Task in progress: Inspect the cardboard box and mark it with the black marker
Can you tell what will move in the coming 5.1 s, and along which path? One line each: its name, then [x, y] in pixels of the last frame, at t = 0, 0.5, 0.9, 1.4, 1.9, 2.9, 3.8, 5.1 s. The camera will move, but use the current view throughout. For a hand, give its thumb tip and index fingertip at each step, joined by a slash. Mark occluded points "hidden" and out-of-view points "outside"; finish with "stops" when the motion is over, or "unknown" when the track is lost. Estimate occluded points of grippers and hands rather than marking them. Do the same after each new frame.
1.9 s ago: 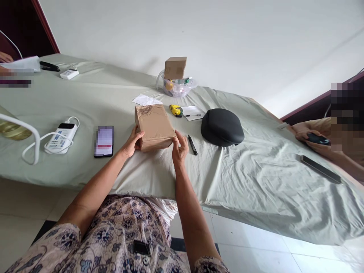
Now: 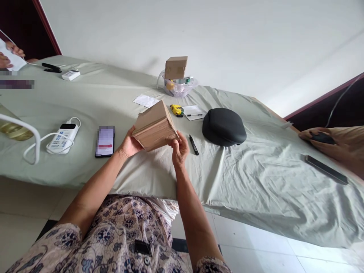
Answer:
taped brown cardboard box: [155, 127] [160, 130] [162, 127] [166, 128] [165, 132] [160, 123] [156, 129] [148, 125]
left hand: [134, 125]/[146, 129] [136, 129]/[136, 128] [161, 150]/[148, 127] [161, 150]/[150, 128] [151, 149]/[146, 123] [144, 134]/[132, 121] [151, 139]/[141, 131] [129, 126]/[129, 127]
right hand: [174, 141]/[174, 132] [161, 146]/[163, 139] [163, 143]/[162, 138] [162, 145]/[161, 139] [191, 135]/[191, 131] [166, 138]/[185, 128] [160, 142]/[168, 135] [151, 147]/[157, 133]

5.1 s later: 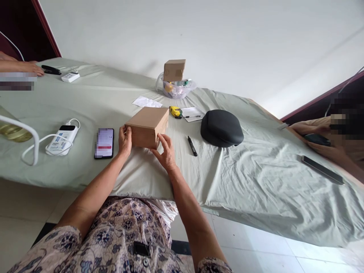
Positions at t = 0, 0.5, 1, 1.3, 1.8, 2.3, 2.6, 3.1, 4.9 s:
taped brown cardboard box: [147, 127] [153, 127] [153, 126] [162, 132] [163, 137] [163, 132] [161, 125] [160, 119] [156, 131]
left hand: [129, 127]/[128, 129] [147, 138]/[130, 120] [153, 146]/[136, 122] [155, 155]/[145, 127] [148, 149]/[143, 123] [143, 140]/[138, 123] [144, 138]/[136, 126] [144, 136]/[138, 130] [135, 131]/[138, 129]
right hand: [150, 148]/[156, 134] [144, 151]/[149, 139] [154, 147]/[159, 136] [159, 144]/[163, 138] [191, 136]/[184, 140] [187, 136]/[188, 131] [168, 139]/[174, 130] [155, 147]/[163, 130] [163, 141]/[164, 138]

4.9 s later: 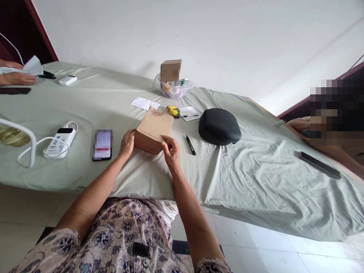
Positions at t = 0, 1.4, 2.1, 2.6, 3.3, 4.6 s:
taped brown cardboard box: [154, 131] [158, 137] [156, 127] [149, 122] [159, 123] [156, 127]
left hand: [133, 132]/[136, 130] [149, 149]/[144, 129] [139, 138]/[134, 124] [141, 138]/[131, 124] [149, 144]/[140, 133] [144, 125]/[142, 114]
right hand: [162, 142]/[162, 138] [182, 136]/[181, 135] [175, 137]/[175, 137] [147, 148]/[152, 138] [170, 142]/[172, 135] [154, 146]/[162, 134]

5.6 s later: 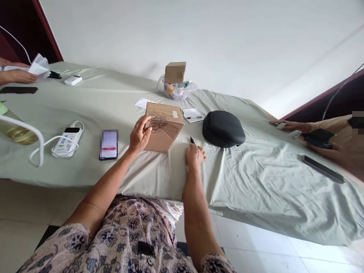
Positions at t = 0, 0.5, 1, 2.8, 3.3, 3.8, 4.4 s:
black marker: [193, 142] [192, 140] [200, 149] [194, 140] [198, 142] stops
smartphone with lit timer screen: [109, 145] [109, 145] [109, 145] [109, 145] [109, 145] [115, 146] [119, 149]
left hand: [150, 127]/[151, 117] [154, 140]/[148, 124] [156, 147]/[149, 132] unknown
right hand: [189, 148]/[190, 144] [183, 140]/[192, 138] [199, 142]/[203, 138] [180, 144]/[188, 139] [184, 141]/[190, 138] [185, 137]/[192, 129] [161, 147]/[174, 130]

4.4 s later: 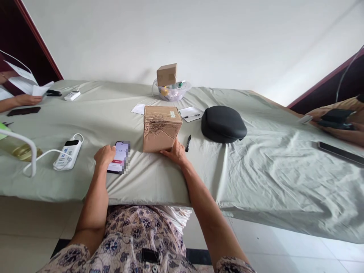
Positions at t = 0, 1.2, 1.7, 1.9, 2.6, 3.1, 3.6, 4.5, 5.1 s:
smartphone with lit timer screen: [118, 157] [134, 145] [146, 144] [144, 144] [147, 142] [150, 141] [151, 140] [146, 143] [146, 144]
left hand: [113, 147]/[112, 151] [127, 138]/[122, 141] [138, 137]/[134, 141] [135, 137]/[131, 142] [137, 136]/[135, 140] [141, 135]/[139, 140] [141, 136]/[141, 138] [134, 138]/[144, 141] [135, 137]/[143, 142]
right hand: [159, 150]/[171, 132] [180, 136]/[175, 136] [159, 149]/[173, 130] [162, 148]/[174, 130] [158, 164]/[152, 157] [153, 167]/[149, 163] [153, 165]/[148, 160] [151, 168]/[146, 162] [151, 169]/[146, 164]

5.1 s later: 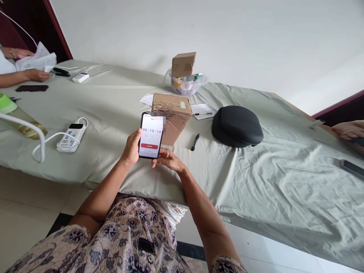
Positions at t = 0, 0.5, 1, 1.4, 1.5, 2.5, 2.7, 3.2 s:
right hand: [152, 162]/[148, 157] [153, 160]/[148, 155] [153, 161]/[150, 157] [153, 161]/[148, 156] [153, 161]/[148, 156] [152, 165]/[151, 162] [153, 165]/[151, 161] [155, 163]/[158, 165]

